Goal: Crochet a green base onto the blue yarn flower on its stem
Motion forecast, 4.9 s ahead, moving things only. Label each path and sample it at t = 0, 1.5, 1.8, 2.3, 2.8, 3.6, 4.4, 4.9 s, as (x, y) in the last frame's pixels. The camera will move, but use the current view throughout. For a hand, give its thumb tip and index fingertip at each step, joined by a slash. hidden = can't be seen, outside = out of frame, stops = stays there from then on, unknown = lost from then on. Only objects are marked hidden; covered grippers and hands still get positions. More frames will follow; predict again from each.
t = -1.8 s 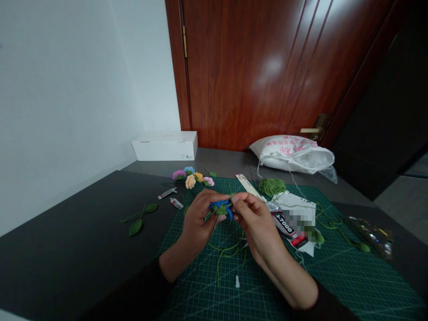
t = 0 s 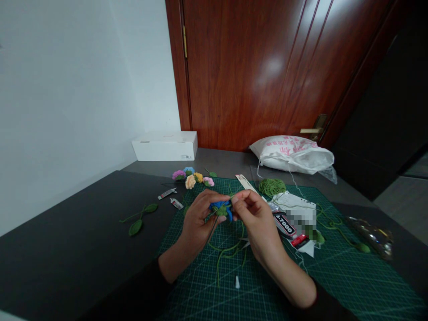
left hand: (229, 217)/(229, 202) (224, 212)/(224, 194) (223, 210)/(231, 196) (223, 212)/(230, 202) (227, 212)/(230, 201) (229, 214)/(229, 201) stops

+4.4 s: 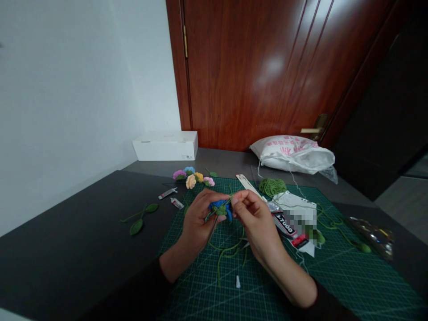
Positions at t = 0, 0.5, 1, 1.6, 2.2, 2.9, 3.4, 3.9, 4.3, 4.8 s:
blue crochet flower with green base and stem: (221, 209) (222, 209) (222, 210) (222, 210) (223, 213) (217, 210) (218, 211) (219, 211) (219, 210) (213, 207)
left hand: (229, 216)/(230, 201) (230, 215)/(230, 201) (229, 214)/(230, 201) (226, 212)/(231, 201) (223, 213)/(232, 204) (226, 218)/(226, 200) (227, 223)/(227, 201) (222, 223)/(220, 194) (211, 214)/(217, 197) (203, 211)/(210, 193)

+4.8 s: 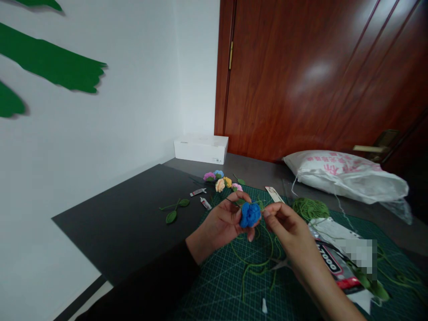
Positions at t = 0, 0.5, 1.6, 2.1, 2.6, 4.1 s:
blue crochet flower with green base and stem: (250, 215) (254, 221) (256, 223) (255, 230) (256, 246) (255, 232)
left hand: (243, 216)/(248, 200) (248, 222)/(253, 208) (261, 233)/(261, 213) (263, 243)/(260, 218) (266, 259)/(255, 241) (260, 236)/(256, 229)
right hand: (263, 210)/(263, 215) (266, 210)/(266, 215) (268, 214)/(267, 221) (260, 223)/(257, 225) (260, 223)/(259, 233) (260, 220)/(262, 233)

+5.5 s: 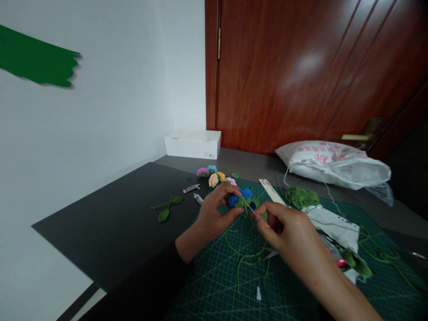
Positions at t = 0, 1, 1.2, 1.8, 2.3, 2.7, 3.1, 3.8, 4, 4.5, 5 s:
blue crochet flower with green base and stem: (242, 201) (242, 200) (243, 201) (246, 210) (248, 218) (250, 228) (249, 224) (249, 210) (247, 206) (252, 213) (249, 213)
metal yarn needle: hidden hidden hidden hidden hidden hidden (241, 215) (247, 206) (248, 203) (254, 207) (255, 203)
left hand: (242, 209)/(241, 199) (245, 210)/(242, 200) (245, 212)/(242, 200) (245, 215)/(246, 206) (247, 223)/(243, 209) (251, 227)/(245, 213) (251, 225)/(246, 213) (248, 217)/(239, 204) (250, 216)/(240, 202) (254, 221)/(243, 211) (257, 223)/(254, 203)
right hand: (259, 217)/(256, 224) (260, 218)/(258, 226) (260, 214)/(256, 218) (265, 214)/(262, 221) (263, 210)/(261, 218) (262, 213)/(263, 222) (254, 215)/(254, 215) (260, 206)/(259, 209) (257, 205)/(259, 212) (256, 205)/(262, 205) (260, 207)/(262, 206)

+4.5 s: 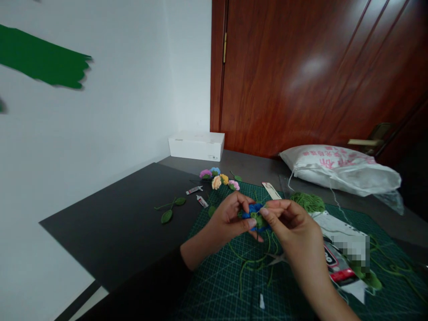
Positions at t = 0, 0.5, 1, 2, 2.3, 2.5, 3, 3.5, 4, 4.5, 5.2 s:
blue crochet flower with green base and stem: (257, 218) (254, 217) (249, 219) (247, 220) (241, 217) (244, 215) (246, 217) (247, 216) (248, 215) (248, 213) (248, 210)
left hand: (258, 226)/(247, 215) (262, 227)/(259, 207) (259, 216)/(255, 212) (259, 219)/(255, 219) (252, 215)/(248, 216) (252, 213)/(248, 214) (255, 212)/(254, 211) (253, 214)/(249, 210) stops
right hand: (260, 209)/(267, 209) (264, 211)/(266, 210) (259, 211)/(259, 215) (253, 218)/(257, 209) (250, 219)/(250, 216) (252, 217)/(251, 221) (258, 208)/(258, 212) (258, 213)/(258, 219) stops

